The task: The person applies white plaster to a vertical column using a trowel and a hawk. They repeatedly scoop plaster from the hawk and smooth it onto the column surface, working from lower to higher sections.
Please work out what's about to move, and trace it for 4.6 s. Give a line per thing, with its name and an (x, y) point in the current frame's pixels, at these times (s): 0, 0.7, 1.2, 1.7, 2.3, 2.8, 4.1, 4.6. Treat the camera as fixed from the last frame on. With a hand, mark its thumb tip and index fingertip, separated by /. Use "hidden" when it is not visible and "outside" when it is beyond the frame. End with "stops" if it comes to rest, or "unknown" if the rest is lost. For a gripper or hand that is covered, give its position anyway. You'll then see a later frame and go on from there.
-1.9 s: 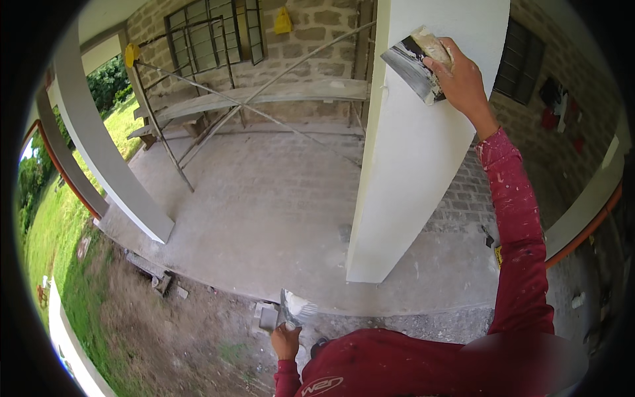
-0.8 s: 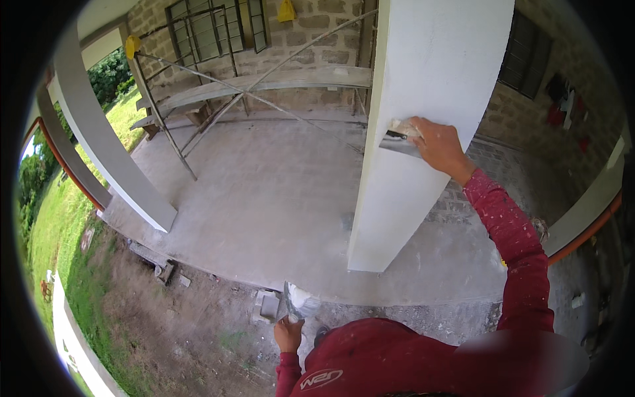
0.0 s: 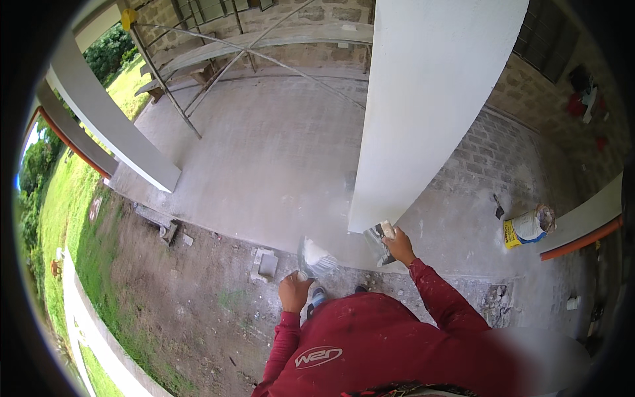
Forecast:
rectangular steel scraper with wooden grip: (381, 241) (396, 256) (365, 270) (533, 111) hidden hidden outside hidden
wide putty knife loaded with plaster: (315, 260) (353, 228) (322, 213) (332, 201) (303, 204) (284, 197) (281, 191) (294, 199)
left hand: (313, 278)/(300, 276) (341, 247)/(331, 241) (305, 227)/(300, 211) (314, 215)/(307, 202) (288, 226)/(280, 214) (271, 212)/(265, 204) (269, 206)/(263, 199) (282, 215)/(277, 210)
right hand: (385, 239)/(392, 229) (402, 254)/(402, 251) (365, 277)/(372, 266) (518, 128)/(537, 108) unknown

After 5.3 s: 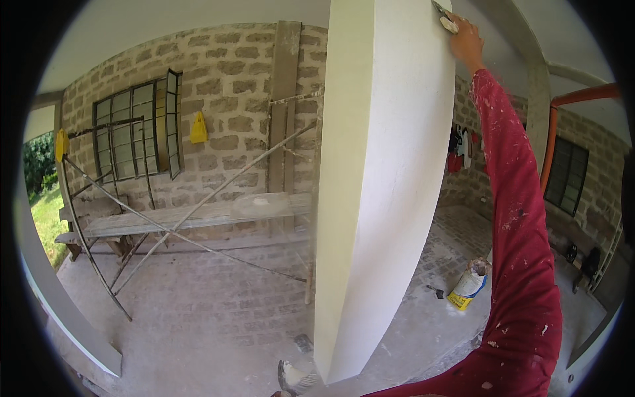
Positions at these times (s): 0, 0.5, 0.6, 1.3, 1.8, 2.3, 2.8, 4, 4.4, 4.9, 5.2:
rectangular steel scraper with wooden grip: (443, 17) (450, 10) (448, 30) (414, 177) (401, 25) (369, 301) (394, 240) (402, 322) (367, 295) (356, 329) (376, 335)
wide putty knife loaded with plaster: (294, 378) (303, 373) (308, 375) (307, 383) (285, 383) (277, 396) outside (315, 396) outside outside outside
left hand: (294, 395)/(283, 394) (303, 392)/(293, 392) (309, 393)/(300, 393) outside outside/(271, 395) outside outside outside outside outside outside
right hand: (457, 35)/(446, 10) (460, 19)/outside (461, 47)/(450, 23) (422, 196)/(413, 164) (406, 20)/outside (375, 315)/(365, 295) (393, 257)/(395, 231) (392, 335)/(401, 321) (369, 307)/(364, 288) (358, 342)/(353, 323) (363, 340)/(367, 338)

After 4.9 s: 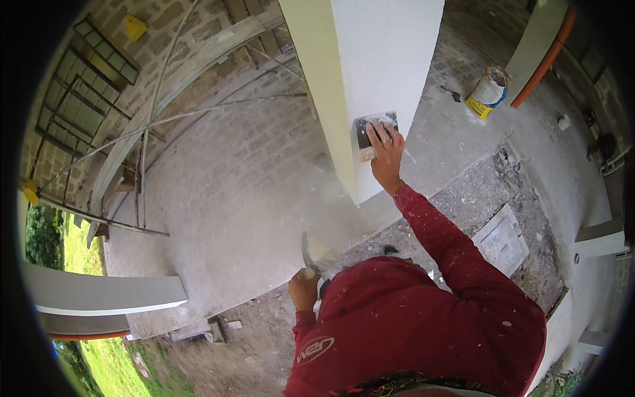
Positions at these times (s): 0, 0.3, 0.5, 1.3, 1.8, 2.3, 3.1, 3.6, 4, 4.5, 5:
rectangular steel scraper with wooden grip: (373, 134) (398, 139) (389, 103) (413, 92) (378, 129) (378, 199) (442, 213) (502, 68) (461, 14) outside hidden
wide putty knife loaded with plaster: (317, 253) (314, 254) (320, 253) (327, 252) (329, 250) (321, 243) (336, 161) (291, 60) outside outside (221, 35)
left hand: (320, 273)/(312, 273) (315, 272)/(306, 271) (316, 271)/(307, 271) (321, 269)/(313, 270) (325, 267)/(316, 267) (318, 262)/(307, 261) (324, 189)/(306, 178) (255, 120)/(232, 111) (202, 67)/(179, 35) (197, 38)/(172, 37) (199, 66)/(186, 63)
right hand: (379, 152)/(367, 126) (385, 148)/(389, 145) (376, 111)/(395, 109) (394, 99)/(415, 96) (361, 136)/(381, 132) (375, 203)/(383, 197) (439, 210)/(440, 206) (500, 86)/(503, 77) (467, 53)/outside (494, 29)/outside unknown

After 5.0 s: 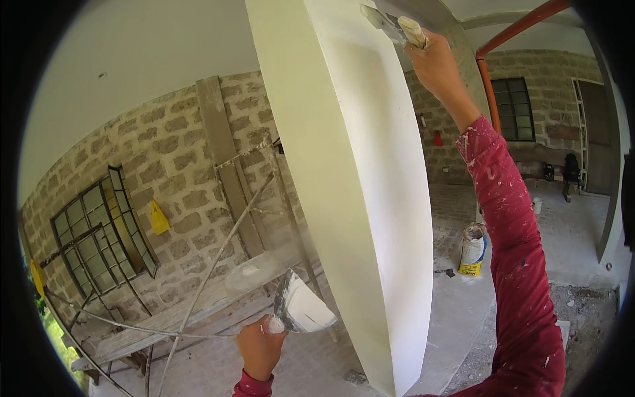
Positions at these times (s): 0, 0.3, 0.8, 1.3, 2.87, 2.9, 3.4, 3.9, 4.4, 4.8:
rectangular steel scraper with wooden grip: (393, 25) outside (353, 26) outside outside (362, 1) (421, 105) outside (380, 139) (368, 188)
wide putty knife loaded with plaster: (301, 306) (277, 282) (279, 289) (287, 287) (281, 311) (281, 312) (283, 313) (293, 313) (280, 303) (311, 227)
left hand: (288, 328)/(274, 323) (264, 305)/(253, 297) (273, 306)/(264, 301) (278, 309)/(271, 306) (274, 331)/(268, 325) (274, 331)/(268, 326) (275, 334)/(268, 329) (286, 332)/(278, 326) (271, 322)/(262, 315) (278, 252)/(271, 238)
right hand: (405, 45)/(401, 31) (372, 7)/outside (372, 35)/(355, 17) (375, 10)/outside (377, 10)/outside (376, 9)/outside (423, 121)/(413, 91) outside (389, 158)/(374, 129) (373, 221)/(350, 171)

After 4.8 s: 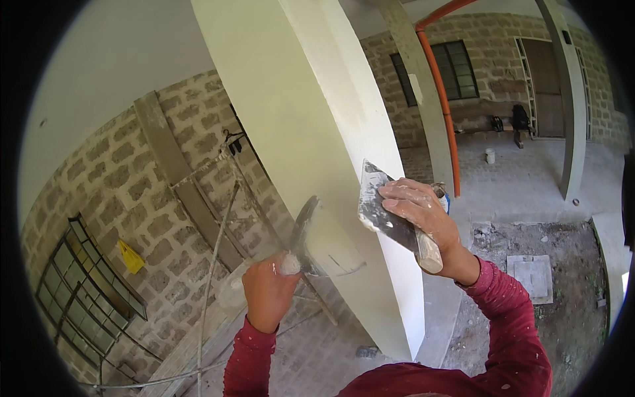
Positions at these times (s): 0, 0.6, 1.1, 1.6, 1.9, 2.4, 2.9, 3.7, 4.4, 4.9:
rectangular steel scraper with wooden grip: (394, 213) (417, 201) (421, 129) (369, 22) (359, 26) (378, 25) (352, 15) (359, 13) (365, 3) (345, 4)
wide putty knife loaded with plaster: (322, 243) (338, 198) (291, 177) (324, 259) (290, 295) (306, 287) (286, 318) (289, 317) (297, 307) (298, 316)
left hand: (299, 274)/(288, 263) (295, 227)/(285, 214) (263, 205)/(253, 198) (304, 284)/(295, 276) (288, 317)/(281, 313) (303, 309)/(297, 302) (286, 337)/(284, 337) (291, 334)/(289, 336) (301, 323)/(293, 327) (300, 334)/(299, 332)
right hand: (398, 235)/(383, 206) (424, 218)/(416, 186) (430, 150)/(419, 128) (365, 24)/(373, 25) (351, 26)/(360, 27) (369, 20)/(376, 25) (344, 15)/(353, 18) (353, 14)/(360, 16) (372, 14)/(366, 1) (353, 13)/(347, 1)

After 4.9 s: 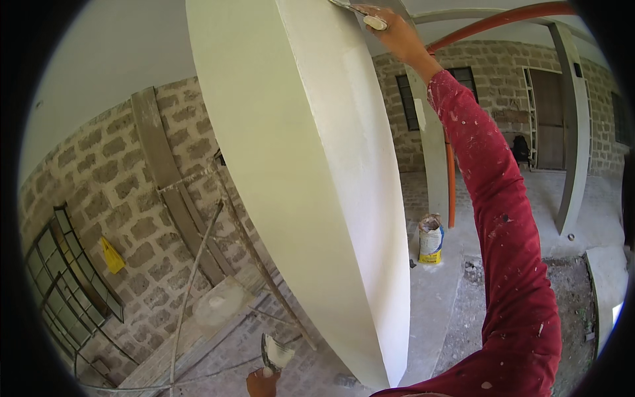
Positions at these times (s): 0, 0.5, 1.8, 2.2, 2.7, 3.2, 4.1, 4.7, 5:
rectangular steel scraper with wooden grip: (359, 13) (390, 22) (373, 51) (368, 19) (396, 107) (393, 290) (395, 261) (377, 32) (365, 29)
wide putty knife loaded with plaster: (275, 354) (272, 347) (277, 358) (277, 346) (277, 331) (328, 286) (254, 232) (285, 322) (257, 342)
left hand: (275, 373)/(275, 371) (270, 366)/(271, 366) (279, 376)/(279, 376) (278, 364)/(277, 366) (275, 354)/(263, 347) (290, 317)/(278, 303) (225, 264)/(214, 251) (265, 346)/(253, 333) (250, 365)/(240, 357)
right hand: (368, 24)/(362, 9) (398, 39)/(386, 15) (387, 62)/(366, 39) (386, 37)/(367, 15) (403, 110)/(386, 84) (399, 303)/(373, 293) (409, 257)/(391, 236) (369, 33)/(379, 32) (348, 26)/(356, 26)

